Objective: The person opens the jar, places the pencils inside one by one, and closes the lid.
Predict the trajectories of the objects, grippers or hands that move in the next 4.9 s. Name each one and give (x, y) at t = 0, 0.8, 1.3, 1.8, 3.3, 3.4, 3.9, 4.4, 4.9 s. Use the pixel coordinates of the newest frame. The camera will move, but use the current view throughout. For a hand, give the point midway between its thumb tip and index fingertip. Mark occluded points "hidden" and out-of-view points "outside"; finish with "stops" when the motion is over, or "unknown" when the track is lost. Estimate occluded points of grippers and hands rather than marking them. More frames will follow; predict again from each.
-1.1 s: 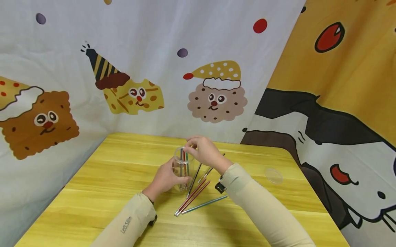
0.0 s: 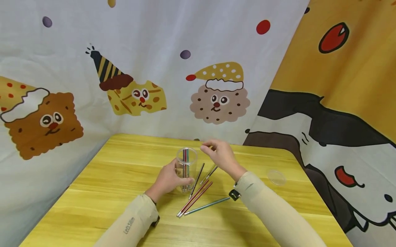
teal pencil: (207, 206) (207, 206) (206, 204) (207, 208) (217, 156) (214, 153) (200, 141) (194, 160) (194, 165)
right hand: (201, 150) (219, 196) (221, 199) (223, 201) (235, 149) (233, 143) (208, 128) (192, 141) (193, 148)

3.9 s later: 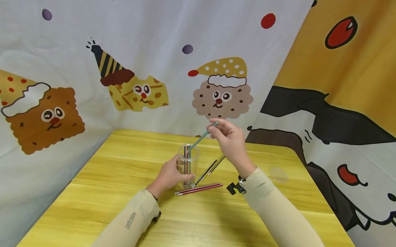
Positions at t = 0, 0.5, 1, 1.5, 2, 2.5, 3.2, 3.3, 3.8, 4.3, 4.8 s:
teal pencil: (202, 138) (195, 157) (195, 162) (191, 163) stops
right hand: (210, 125) (193, 138) (195, 145) (190, 147) (188, 147) (187, 149) (189, 146) (191, 144) (201, 170) (202, 180) (202, 180)

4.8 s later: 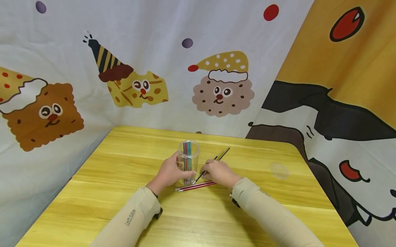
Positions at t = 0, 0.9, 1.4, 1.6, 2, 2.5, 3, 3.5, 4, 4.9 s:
black pencil: (220, 158) (220, 158) (230, 158) (235, 157) (231, 158) (240, 142) (231, 130) (223, 117) (200, 135) (192, 144)
right hand: (203, 177) (206, 171) (224, 171) (234, 164) (235, 166) (241, 141) (224, 133) (229, 109) (195, 136) (193, 133)

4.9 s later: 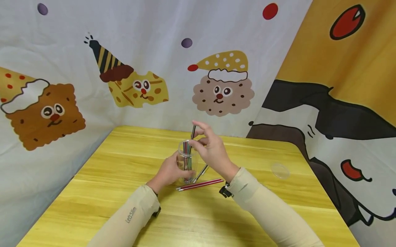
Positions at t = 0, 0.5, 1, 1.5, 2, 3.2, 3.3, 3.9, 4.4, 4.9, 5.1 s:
black pencil: (191, 144) (188, 160) stops
right hand: (192, 132) (187, 143) (185, 152) (186, 155) (189, 154) (187, 148) (188, 147) (195, 136) (217, 174) (219, 182) (221, 178)

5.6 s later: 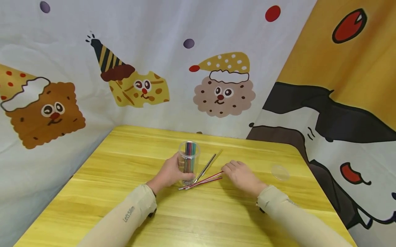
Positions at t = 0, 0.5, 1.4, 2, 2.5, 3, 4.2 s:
red pencil: (205, 180) (241, 146) (199, 137) (193, 160) (191, 161) stops
right hand: (226, 172) (262, 146) (206, 118) (191, 143) (189, 144) stops

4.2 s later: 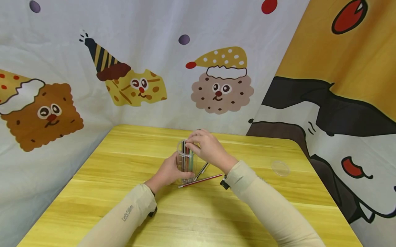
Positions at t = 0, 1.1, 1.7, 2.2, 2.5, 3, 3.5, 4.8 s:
red pencil: (200, 180) (200, 180) (201, 180) (202, 180) (203, 180) (205, 179) (210, 176) (217, 122)
right hand: (186, 145) (223, 176) (222, 177) (222, 177) (223, 177) (226, 175) (231, 170) (244, 101)

